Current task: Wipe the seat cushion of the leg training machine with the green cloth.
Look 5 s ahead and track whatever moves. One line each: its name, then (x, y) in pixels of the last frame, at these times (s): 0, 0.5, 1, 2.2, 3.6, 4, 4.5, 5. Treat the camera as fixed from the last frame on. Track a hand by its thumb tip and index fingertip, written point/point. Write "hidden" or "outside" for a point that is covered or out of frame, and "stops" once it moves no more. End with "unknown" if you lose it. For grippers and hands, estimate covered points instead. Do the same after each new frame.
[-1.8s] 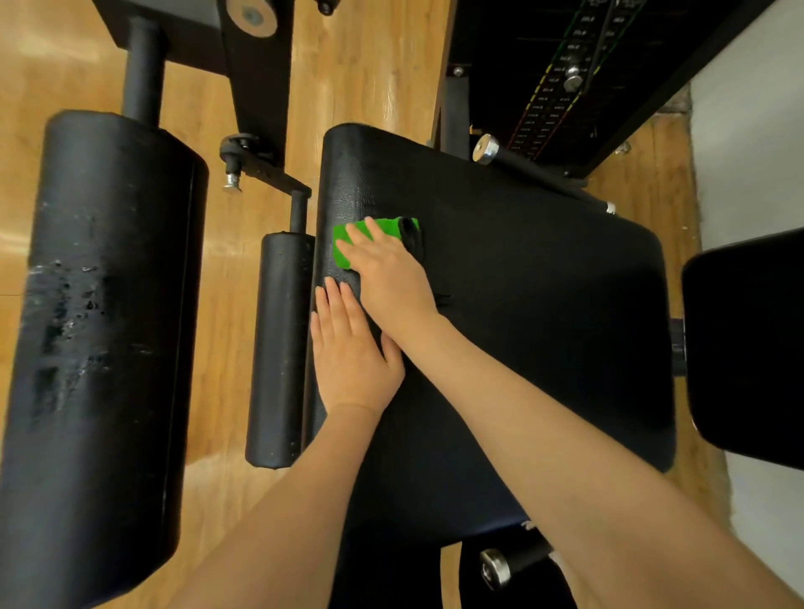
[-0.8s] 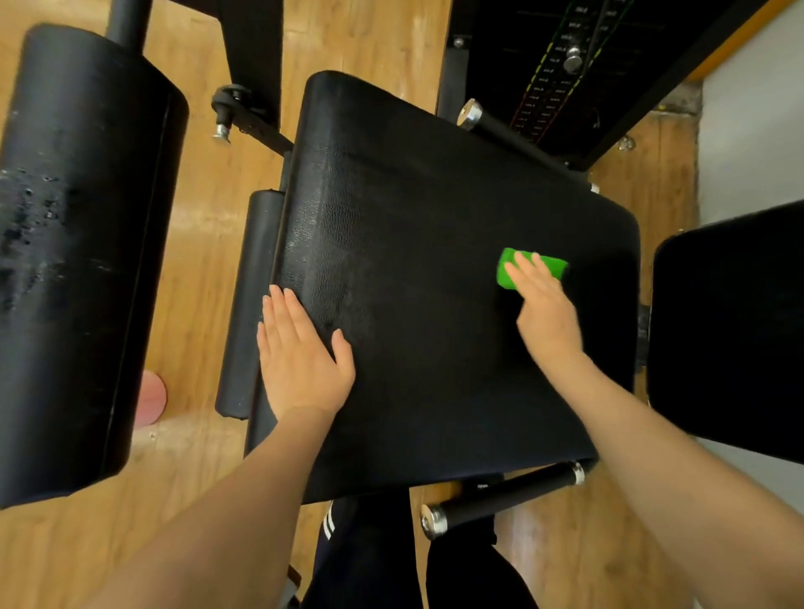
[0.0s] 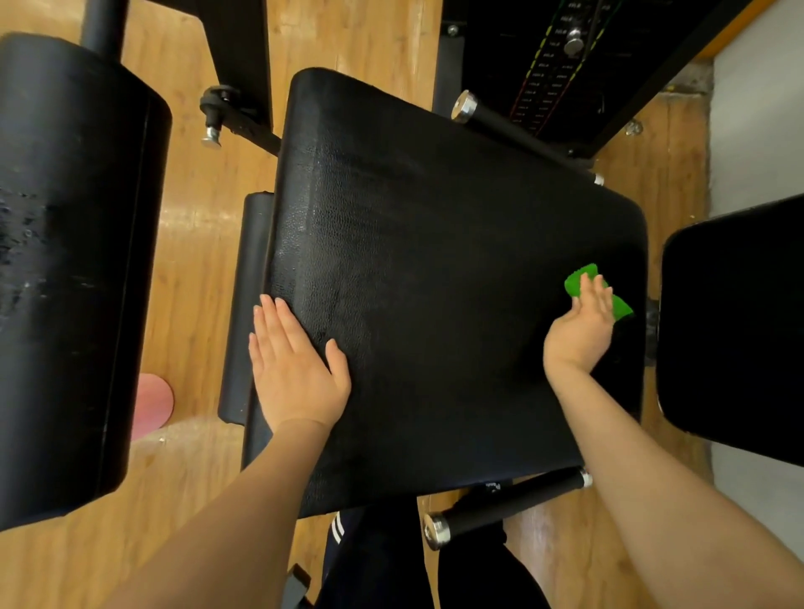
green cloth: (597, 293) (378, 234) (358, 266) (602, 355) (385, 322) (556, 336) (617, 365) (408, 322)
left hand: (326, 341)/(272, 304) (325, 341)/(274, 304) (325, 341)/(273, 305) (325, 342)/(272, 304) (304, 411)/(254, 373) (306, 410)/(254, 374) stops
right hand: (581, 303)/(592, 275) (372, 272)/(351, 239) (369, 293)/(337, 276) (585, 363)/(598, 338) (395, 356)/(362, 324) (558, 366)/(538, 327) (609, 381)/(614, 353) (396, 356)/(380, 318)

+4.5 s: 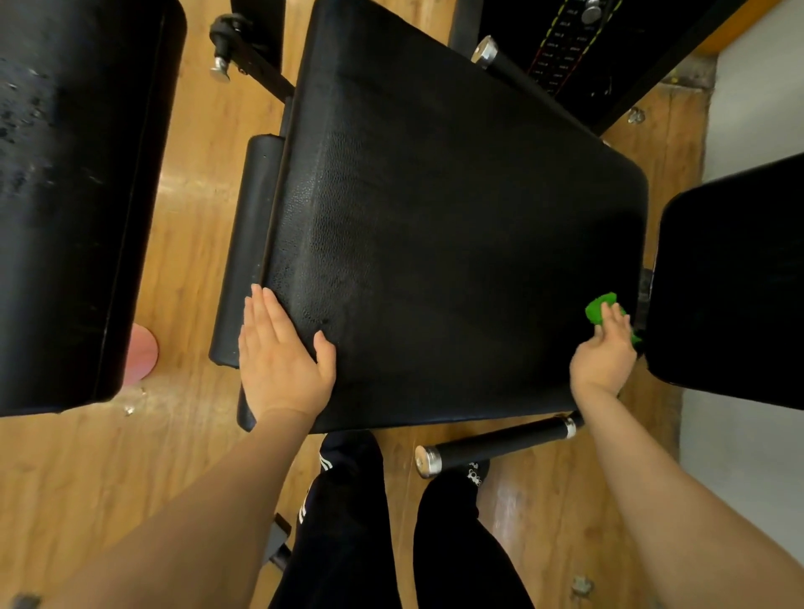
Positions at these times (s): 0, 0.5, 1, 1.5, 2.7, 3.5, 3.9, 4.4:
green cloth: (611, 318) (417, 255) (306, 248) (480, 310) (393, 295) (382, 322) (522, 331) (598, 345)
left hand: (315, 333)/(262, 293) (317, 334)/(264, 297) (316, 330)/(261, 291) (312, 329)/(258, 288) (326, 331)/(263, 286) (323, 371)/(234, 320) (330, 357)/(258, 317) (331, 361)/(262, 323)
right hand: (602, 332)/(609, 307) (403, 288)/(389, 251) (302, 282)/(278, 264) (483, 340)/(458, 302) (384, 317)/(376, 270) (389, 354)/(356, 320) (524, 364)/(505, 325) (592, 374)/(589, 332)

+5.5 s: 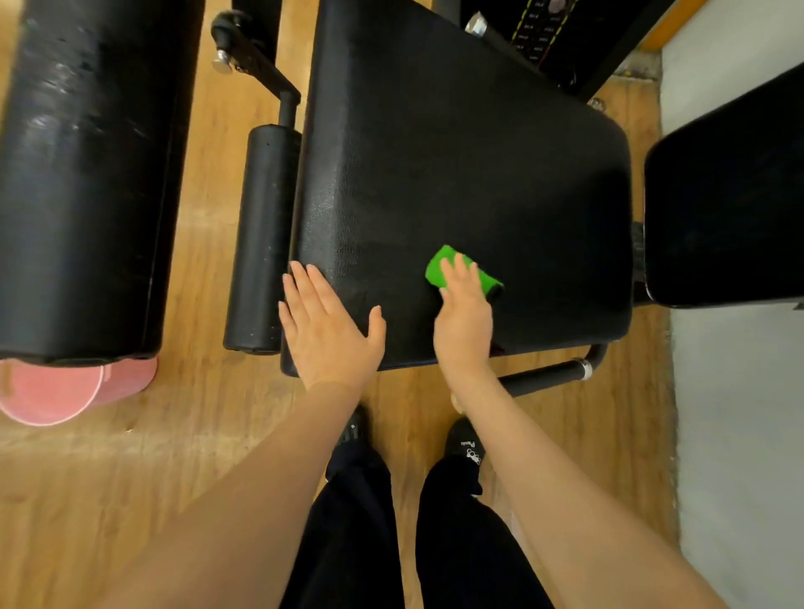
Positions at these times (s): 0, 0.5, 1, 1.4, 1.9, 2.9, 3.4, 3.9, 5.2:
green cloth: (461, 274) (320, 294) (508, 294) (630, 297) (515, 318) (453, 346) (378, 242) (313, 306) (344, 121)
left hand: (371, 301)/(303, 260) (331, 354)/(252, 290) (390, 327)/(305, 281) (400, 336)/(308, 284) (413, 349)/(316, 280) (354, 378)/(280, 295) (369, 356)/(265, 298) (355, 350)/(250, 312) (344, 246)/(278, 228)
right hand: (453, 287)/(452, 249) (325, 344)/(293, 309) (514, 319)/(493, 282) (631, 320)/(628, 292) (506, 341)/(505, 298) (463, 375)/(433, 341) (393, 260)/(367, 223) (334, 349)/(298, 334) (353, 150)/(320, 128)

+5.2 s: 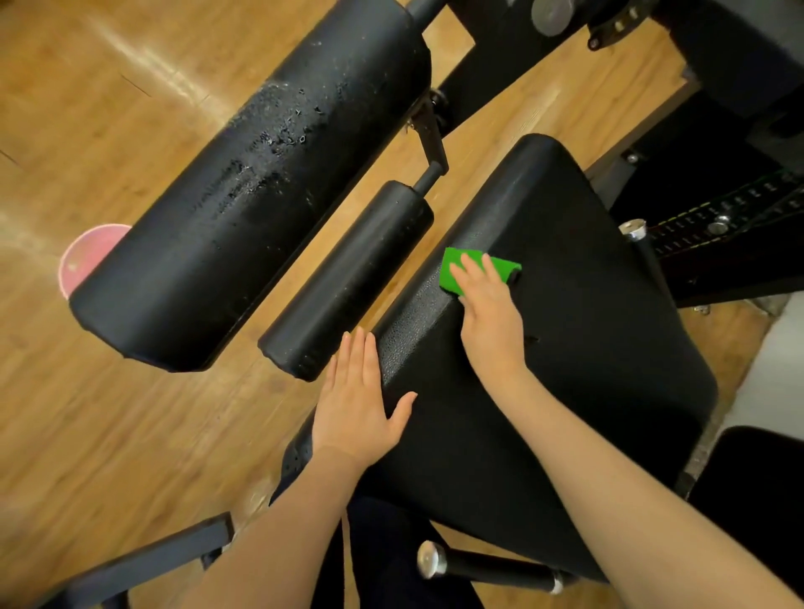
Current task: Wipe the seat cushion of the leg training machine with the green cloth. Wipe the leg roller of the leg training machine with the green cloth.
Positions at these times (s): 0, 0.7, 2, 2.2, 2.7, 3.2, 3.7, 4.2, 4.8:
green cloth: (476, 271) (441, 347) (290, 225) (284, 210) (221, 227) (181, 210) (324, 29) (380, 34) (157, 260)
left hand: (413, 388)/(367, 327) (380, 382)/(381, 307) (245, 171)/(309, 116) (252, 152)/(329, 118) (220, 126)/(299, 124) (250, 1)/(323, 23) outside outside (284, 18)/(377, 27)
right hand: (468, 297)/(452, 264) (442, 374)/(441, 313) (285, 250)/(324, 193) (268, 233)/(323, 189) (191, 246)/(264, 208) (155, 199)/(226, 214) (302, 36)/(377, 17) (329, 10)/(394, 7) (127, 242)/(203, 274)

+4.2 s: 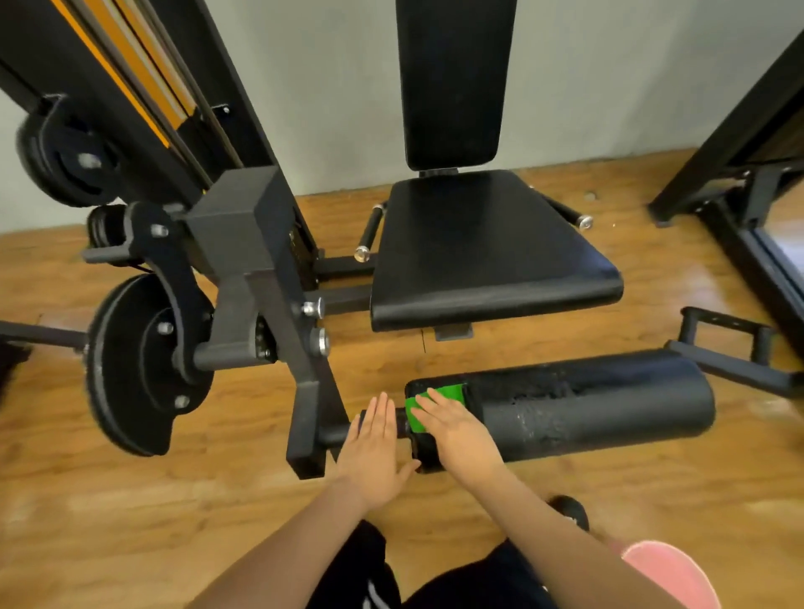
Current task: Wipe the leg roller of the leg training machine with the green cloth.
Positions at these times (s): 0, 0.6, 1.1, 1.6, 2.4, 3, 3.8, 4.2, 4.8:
green cloth: (435, 407) (653, 374) (645, 380) (556, 386) (548, 365) (435, 391) (673, 366) (682, 380) (607, 384)
left hand: (417, 452)/(389, 393) (481, 468)/(451, 391) (440, 462)/(451, 383) (439, 445)/(447, 373) (435, 444)/(428, 366) (435, 438)/(385, 386) (435, 442)/(428, 377) (436, 440)/(431, 375) (445, 454)/(429, 387)
right hand: (443, 456)/(411, 415) (664, 396)/(633, 352) (642, 398)/(623, 354) (555, 409)/(536, 360) (550, 385)/(528, 348) (438, 410)/(409, 374) (678, 389)/(655, 347) (681, 413)/(662, 364) (607, 412)/(589, 369)

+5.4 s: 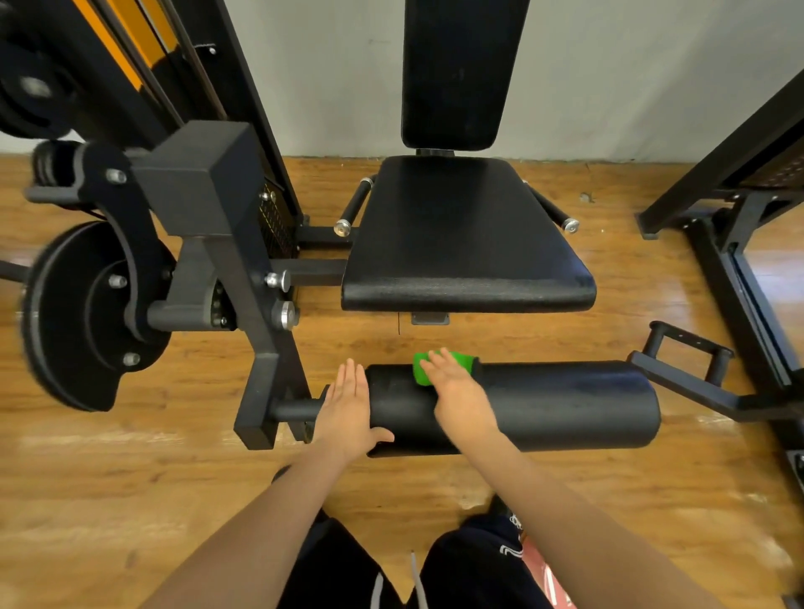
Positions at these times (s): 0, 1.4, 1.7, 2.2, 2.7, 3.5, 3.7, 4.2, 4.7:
green cloth: (442, 368) (641, 386) (627, 414) (598, 400) (555, 382) (395, 386) (456, 386) (629, 382) (621, 411)
left hand: (394, 428)/(357, 357) (388, 429)/(371, 363) (393, 429)/(372, 362) (395, 441)/(388, 368) (397, 429)/(392, 353) (387, 431)/(350, 369) (387, 431)/(372, 365) (385, 432)/(375, 367) (396, 450)/(377, 367)
right hand: (445, 389)/(424, 340) (637, 411)/(625, 366) (613, 443)/(616, 391) (584, 424)/(583, 374) (550, 398)/(538, 362) (402, 402)/(374, 369) (466, 407)/(439, 372) (638, 401)/(618, 363) (608, 435)/(613, 393)

